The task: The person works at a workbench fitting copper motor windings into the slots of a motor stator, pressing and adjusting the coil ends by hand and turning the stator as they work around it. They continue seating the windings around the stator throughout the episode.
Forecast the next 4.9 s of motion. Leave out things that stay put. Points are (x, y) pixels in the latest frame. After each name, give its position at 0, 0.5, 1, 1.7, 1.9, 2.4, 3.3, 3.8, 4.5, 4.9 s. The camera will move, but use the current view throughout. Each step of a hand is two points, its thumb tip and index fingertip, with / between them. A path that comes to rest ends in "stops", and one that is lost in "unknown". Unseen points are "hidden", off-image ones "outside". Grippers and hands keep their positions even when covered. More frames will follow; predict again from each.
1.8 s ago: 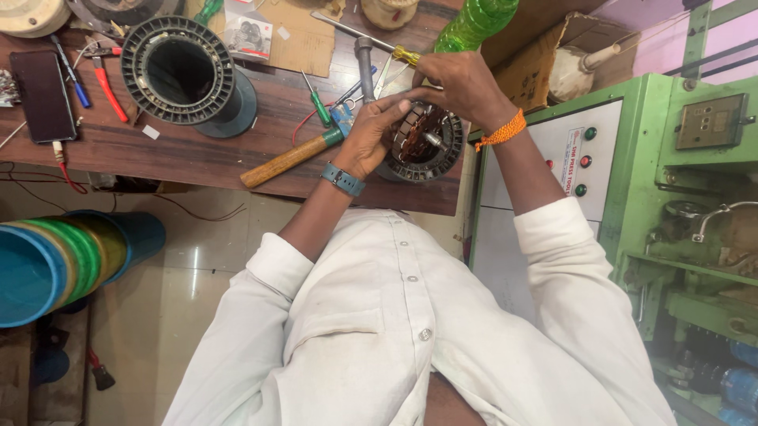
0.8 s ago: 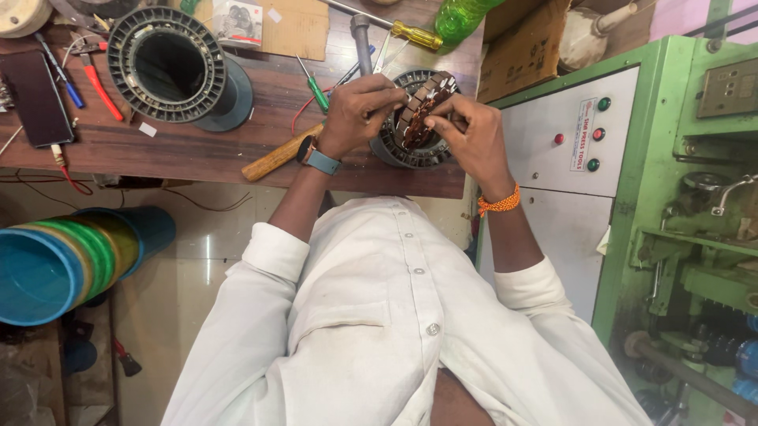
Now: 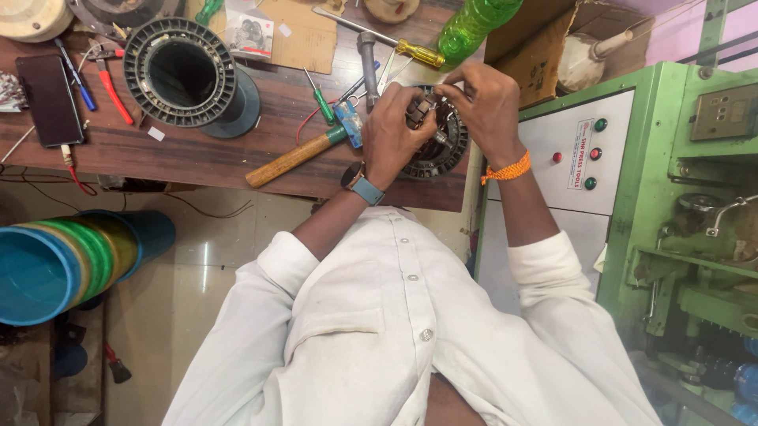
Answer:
left hand: (432, 113)/(418, 98) (430, 112)/(417, 103) (413, 99)/(420, 91) (404, 117)/(412, 107) (402, 120)/(408, 113) (425, 120)/(417, 109) (419, 99)/(426, 96) (408, 117)/(411, 106) (434, 112)/(423, 100) (433, 110)/(423, 106)
right hand: (436, 88)/(452, 82) (430, 91)/(448, 85) (410, 95)/(427, 80) (424, 138)/(433, 131) (429, 136)/(436, 132) (455, 102)/(466, 102) (410, 92)/(423, 77) (429, 133)/(436, 127) (440, 91)/(457, 84) (423, 91)/(439, 82)

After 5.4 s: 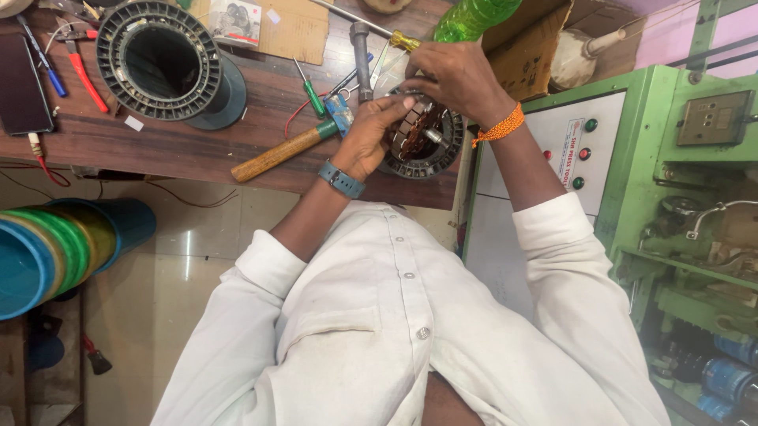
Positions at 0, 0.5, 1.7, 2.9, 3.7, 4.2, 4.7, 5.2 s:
left hand: (411, 98)/(417, 101) (399, 111)/(406, 101) (426, 110)/(418, 120) (424, 113)/(411, 98) (395, 112)/(400, 102) (388, 104)/(391, 95) (404, 114)/(404, 103) (428, 112)/(415, 95)
right hand: (404, 86)/(419, 71) (413, 131)/(422, 123) (449, 98)/(458, 95) (422, 86)/(438, 79) (415, 125)/(426, 117) (426, 125)/(431, 126) (447, 109)/(454, 108) (438, 86)/(457, 81)

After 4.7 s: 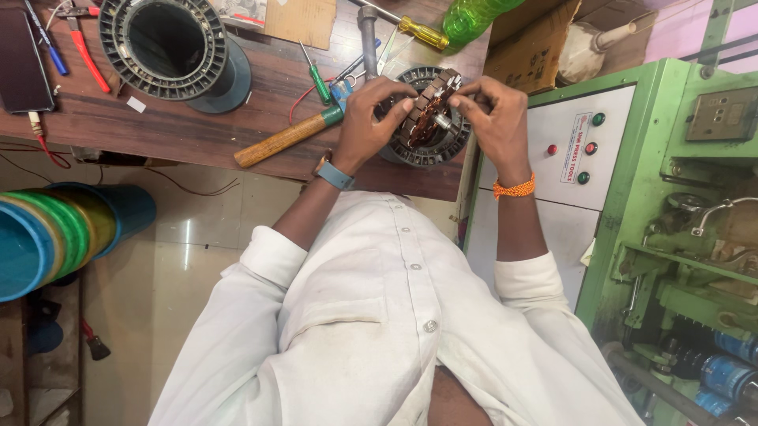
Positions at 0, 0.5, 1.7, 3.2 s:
left hand: (411, 101)/(412, 90) (435, 100)/(423, 82) (426, 80)/(435, 73) (432, 118)/(420, 81)
right hand: (455, 97)/(461, 97) (446, 73)/(465, 69) (413, 68)/(434, 55) (453, 88)/(462, 93)

